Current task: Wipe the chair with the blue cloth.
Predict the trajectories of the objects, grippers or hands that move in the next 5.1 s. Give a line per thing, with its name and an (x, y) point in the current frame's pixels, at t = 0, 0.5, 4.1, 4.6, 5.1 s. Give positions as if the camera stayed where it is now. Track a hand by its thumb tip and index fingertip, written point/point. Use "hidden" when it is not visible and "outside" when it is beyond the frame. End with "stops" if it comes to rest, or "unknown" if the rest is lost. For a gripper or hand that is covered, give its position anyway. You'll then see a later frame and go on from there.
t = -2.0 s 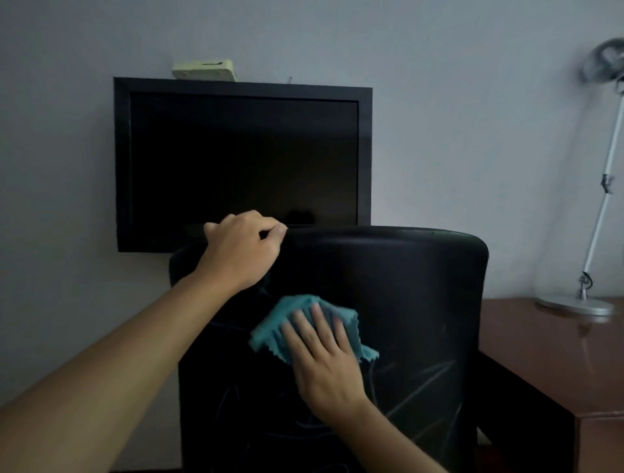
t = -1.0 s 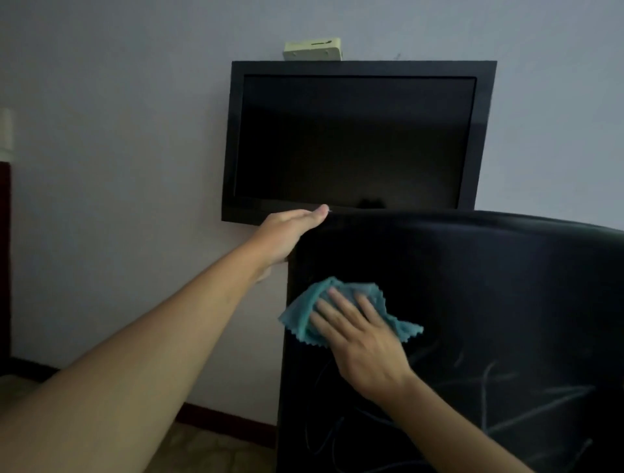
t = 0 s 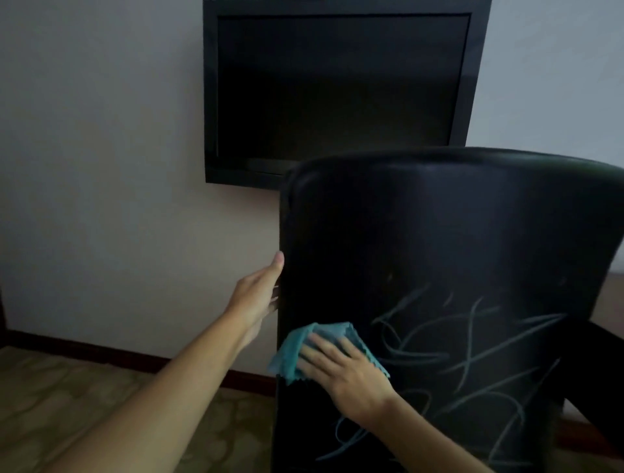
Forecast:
blue cloth: (322, 351) (317, 345) hidden hidden (366, 312)
left hand: (285, 254)/(294, 264) (283, 258)/(292, 264) (515, 363)/(519, 372) (419, 371)/(422, 377) (343, 380)/(346, 366)
right hand: (327, 383)/(305, 356) (316, 376)/(295, 353) unknown

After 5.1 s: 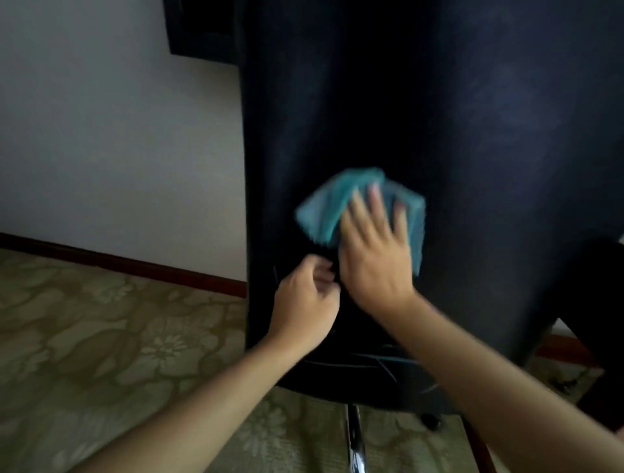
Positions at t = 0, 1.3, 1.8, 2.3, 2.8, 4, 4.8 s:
blue cloth: (363, 213) (263, 307) (258, 322) (256, 307) (278, 287) (321, 313) (368, 318)
left hand: (329, 286)/(334, 271) (205, 277)/(235, 278) (199, 286)/(237, 288) (207, 289)/(238, 294) (235, 302)/(245, 300) (255, 274)/(244, 268) (349, 329)/(350, 325)
right hand: (351, 234)/(347, 198) (262, 332)/(244, 306) (257, 349)/(245, 324) (249, 336)/(240, 304) (280, 316)/(267, 283) (314, 333)/(301, 300) (355, 350)/(351, 326)

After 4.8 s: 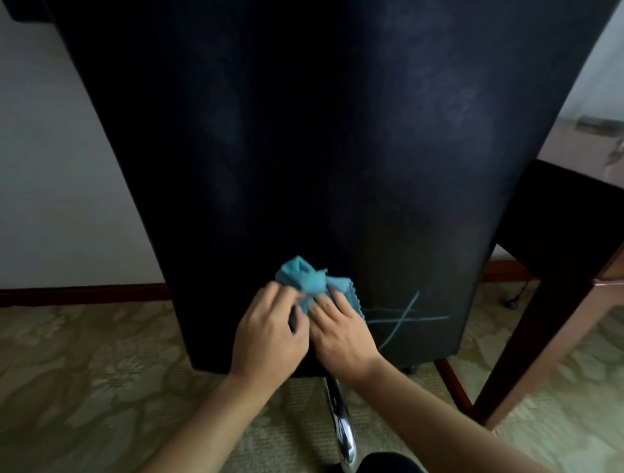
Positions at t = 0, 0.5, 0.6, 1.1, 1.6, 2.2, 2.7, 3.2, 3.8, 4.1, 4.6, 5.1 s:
blue cloth: (316, 288) (338, 316) (337, 339) (354, 340) (372, 326) (402, 333) (443, 299) (494, 238) (492, 231) (445, 331) (368, 351) (298, 365)
left hand: (296, 304)/(296, 300) (313, 315)/(312, 305) (316, 339)/(315, 331) (326, 341)/(328, 333) (346, 328)/(348, 324) (388, 341)/(389, 321) (427, 301)/(432, 296) (448, 276)/(452, 271) (435, 271)/(442, 267) (414, 291)/(421, 289) (349, 300)/(357, 300) (267, 305)/(277, 311)
right hand: (310, 324)/(302, 300) (332, 347)/(322, 332) (337, 373)/(326, 358) (353, 365)/(341, 350) (371, 355)/(362, 343) (402, 358)/(394, 343) (422, 326)/(426, 302) (470, 257)/(480, 238) (447, 252)/(448, 235) (423, 328)/(408, 332) (336, 363)/(340, 350) (307, 385)/(282, 363)

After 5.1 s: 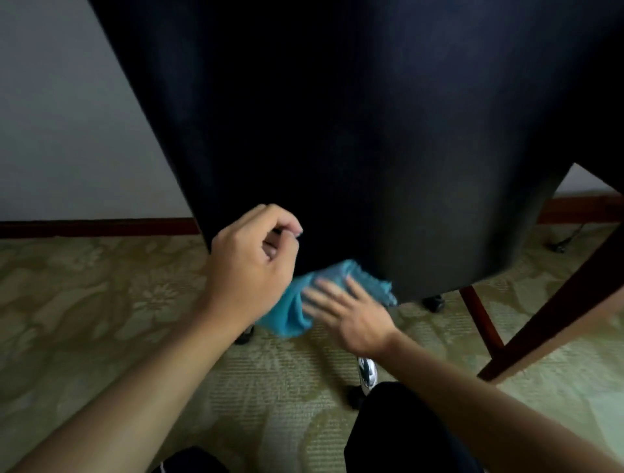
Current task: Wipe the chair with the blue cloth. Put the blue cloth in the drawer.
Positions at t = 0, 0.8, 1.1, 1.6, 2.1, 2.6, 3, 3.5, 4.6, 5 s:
blue cloth: (322, 295) (276, 202) (221, 123) outside outside outside hidden hidden hidden hidden
left hand: (287, 225)/(298, 232) (231, 239)/(234, 217) (184, 161)/(183, 163) outside outside (607, 36)/outside unknown
right hand: (331, 316)/(305, 293) (274, 235)/(247, 202) (215, 167)/(179, 127) outside outside (573, 44)/outside unknown

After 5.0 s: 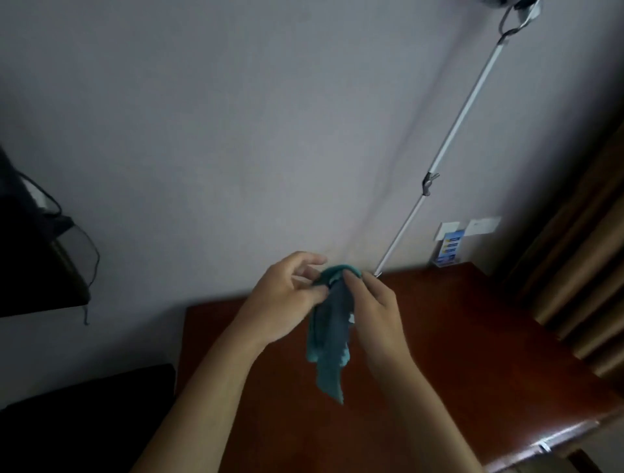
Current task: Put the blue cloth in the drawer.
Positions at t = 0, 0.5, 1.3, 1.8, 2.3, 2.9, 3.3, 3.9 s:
blue cloth: (331, 327) (350, 270) (349, 274) (360, 279) (358, 279) (353, 305) (343, 329) (343, 312)
left hand: (323, 287)/(333, 267) (342, 232)/(331, 245) (342, 261)/(342, 257) (364, 279)/(352, 276) (368, 284)/(356, 286) (342, 297)/(339, 301) (332, 304)/(331, 305) (331, 333)/(333, 330)
right hand: (342, 273)/(330, 288) (343, 229)/(342, 251) (347, 255)/(344, 251) (353, 260)/(352, 259) (353, 259)/(346, 264) (363, 287)/(371, 289) (359, 304)/(357, 307) (363, 333)/(363, 324)

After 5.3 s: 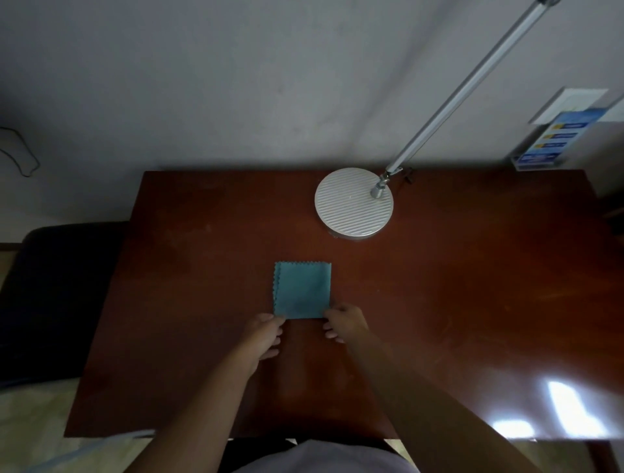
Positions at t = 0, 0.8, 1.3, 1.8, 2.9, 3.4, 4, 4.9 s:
blue cloth: (302, 290) (348, 443) outside outside outside outside outside outside
wooden desk drawer: hidden (237, 448) (237, 448) (237, 448) (222, 449) outside outside outside
left hand: (281, 315)/(278, 318) (337, 440)/(346, 434) outside outside outside outside outside outside
right hand: (324, 311)/(324, 314) outside outside outside (227, 450)/(216, 467) outside outside outside

